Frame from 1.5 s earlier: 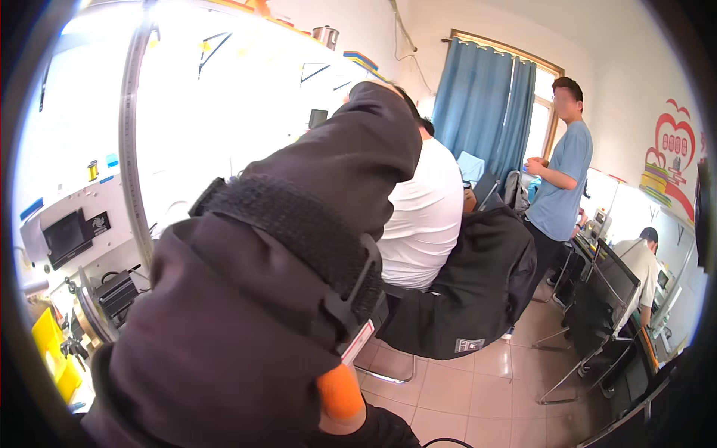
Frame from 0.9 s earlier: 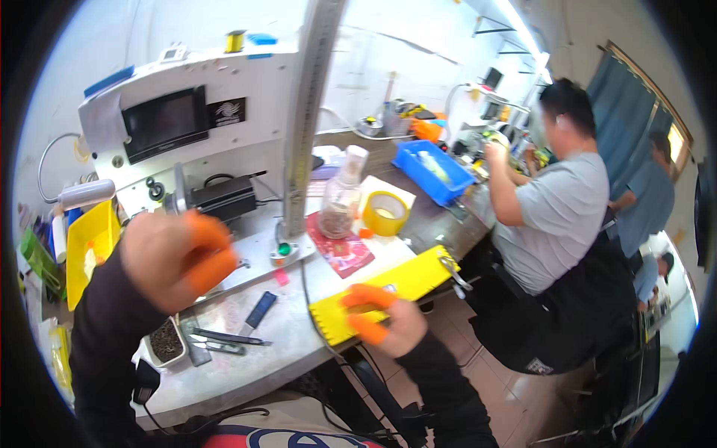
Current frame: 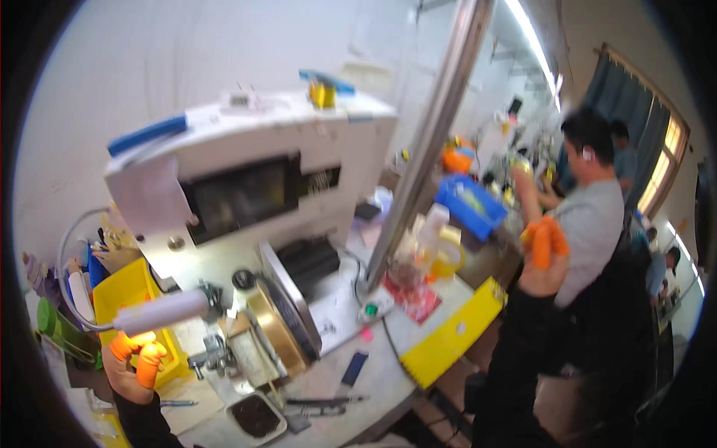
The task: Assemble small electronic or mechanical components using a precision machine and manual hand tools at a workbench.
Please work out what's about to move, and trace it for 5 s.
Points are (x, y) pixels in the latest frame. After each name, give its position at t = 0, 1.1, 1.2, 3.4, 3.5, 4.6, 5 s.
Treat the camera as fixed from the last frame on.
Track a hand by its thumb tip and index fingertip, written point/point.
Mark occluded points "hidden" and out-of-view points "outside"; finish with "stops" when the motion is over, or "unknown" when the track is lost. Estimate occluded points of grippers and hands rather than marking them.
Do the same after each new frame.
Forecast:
left hand: (151, 350)/(145, 339) (376, 413)/(388, 395) (348, 416)/(359, 399) (200, 364)/(190, 337) (205, 365)/(195, 338) (203, 342)/(204, 320) (238, 345)/(247, 329)
right hand: (541, 235)/(547, 217) (505, 340)/(507, 332) (505, 335)/(514, 319) (314, 434)/(298, 424) (307, 438)/(287, 424) (228, 360)/(221, 347) (246, 323)/(243, 311)

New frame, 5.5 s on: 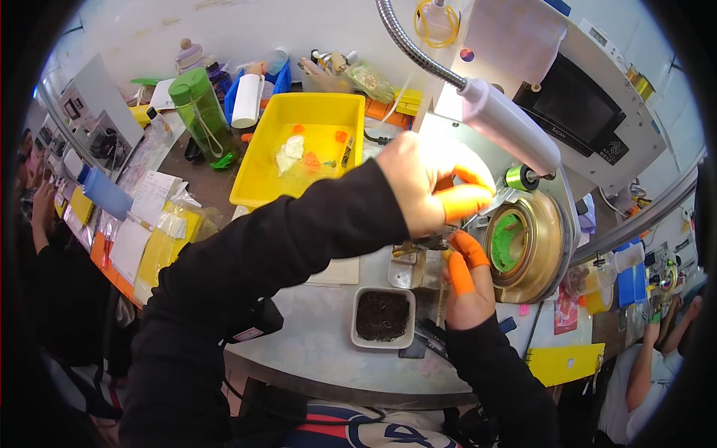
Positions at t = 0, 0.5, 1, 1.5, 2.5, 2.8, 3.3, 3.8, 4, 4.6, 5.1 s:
left hand: (489, 211)/(493, 200) (407, 359)/(438, 353) (452, 233)/(472, 216) (423, 302)/(429, 299) (418, 330)/(421, 328) (421, 342)/(428, 339) (412, 361)/(418, 357) (421, 369)/(431, 364) (421, 375)/(431, 370) (391, 379)/(402, 378) (419, 378)/(431, 371)
right hand: (464, 259)/(465, 236) (464, 260)/(453, 257) (451, 214)/(452, 202) (413, 326)/(410, 294) unknown

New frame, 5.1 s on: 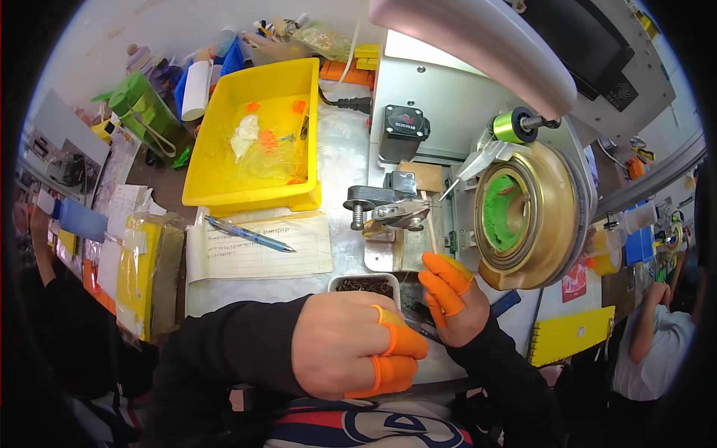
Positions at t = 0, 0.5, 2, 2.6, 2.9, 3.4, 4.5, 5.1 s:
small dark metal snips: (422, 329) hidden hidden hidden hidden (407, 325) (408, 326) (414, 318)
left hand: (400, 377)/(410, 370) (401, 372)/(411, 364) (389, 377)/(400, 379) (397, 371)/(413, 371) (399, 356)/(410, 356) (394, 345)/(395, 338) (387, 346)/(392, 344) (389, 349)/(395, 347)
right hand: (428, 294)/(425, 274) (443, 328)/(442, 310) (425, 346)/(428, 317) (439, 338)/(436, 312) (438, 338)/(435, 314) (428, 337)/(425, 317) (418, 341)/(424, 325) (424, 330)/(431, 315)

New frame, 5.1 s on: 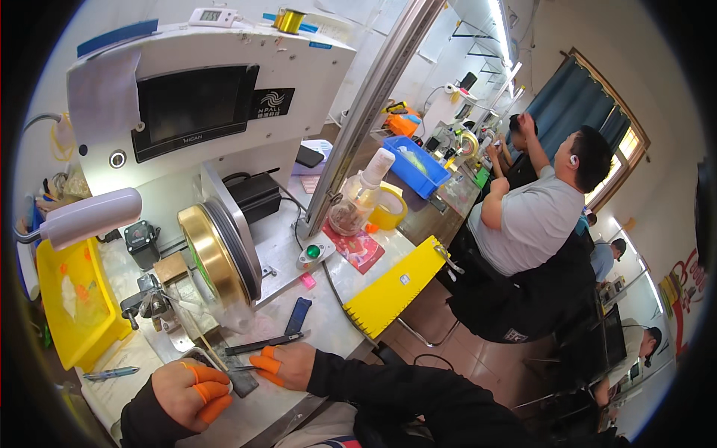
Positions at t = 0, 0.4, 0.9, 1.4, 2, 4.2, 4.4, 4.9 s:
small dark metal snips: (243, 368) (266, 370) (264, 370) (262, 370) (262, 372) hidden hidden (261, 387)
left hand: (226, 399)/(224, 394) (234, 391)/(230, 383) (233, 409)/(232, 401) (65, 280)/(71, 272) (84, 317)/(68, 291) (149, 318)/(145, 297) (147, 317)/(142, 300) (152, 344)/(147, 333)
right hand: (261, 372)/(252, 359) (276, 373)/(269, 360) (276, 374)/(264, 362) (275, 373)/(266, 363) (276, 374)/(265, 361) (181, 297)/(172, 285) (191, 304)/(180, 291) (287, 382)/(269, 366)

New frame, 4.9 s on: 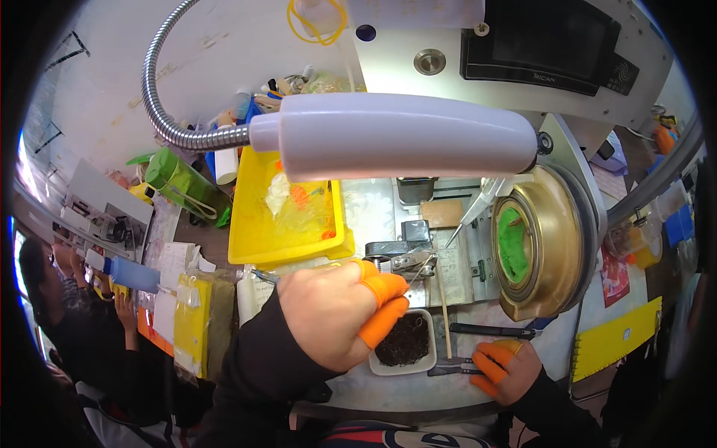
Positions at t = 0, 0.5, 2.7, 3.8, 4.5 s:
small dark metal snips: (451, 370) hidden (485, 349) hidden hidden
left hand: (386, 300)/(389, 286) (397, 253)/(418, 249) (257, 221)/(259, 191) (381, 244)/(397, 232) (432, 273)/(439, 251)
right hand: (477, 379)/(478, 357) (495, 368)/(499, 351) (475, 356)/(486, 337) (457, 247)/(448, 240) (455, 252)/(448, 253)

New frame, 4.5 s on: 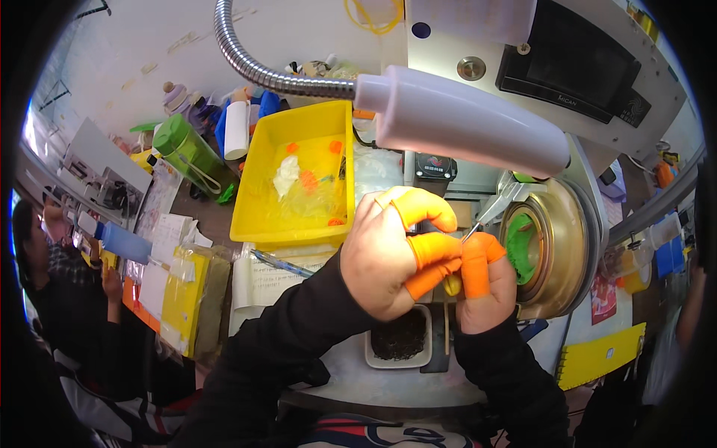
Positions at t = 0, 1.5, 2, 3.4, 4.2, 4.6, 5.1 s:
translucent glue bottle with blue needle tip: hidden hidden hidden hidden (655, 379) (618, 357) (606, 384)
left hand: (441, 266)/(451, 244) (450, 345)/(468, 345) (440, 339)/(466, 338) (435, 324)/(444, 329) (438, 339)/(465, 336) (452, 341)/(479, 338) (448, 343)/(483, 338)
right hand: (465, 248)/(458, 249) (514, 319)/(474, 283) (469, 373)/(494, 345) (669, 252)/(690, 231) unknown

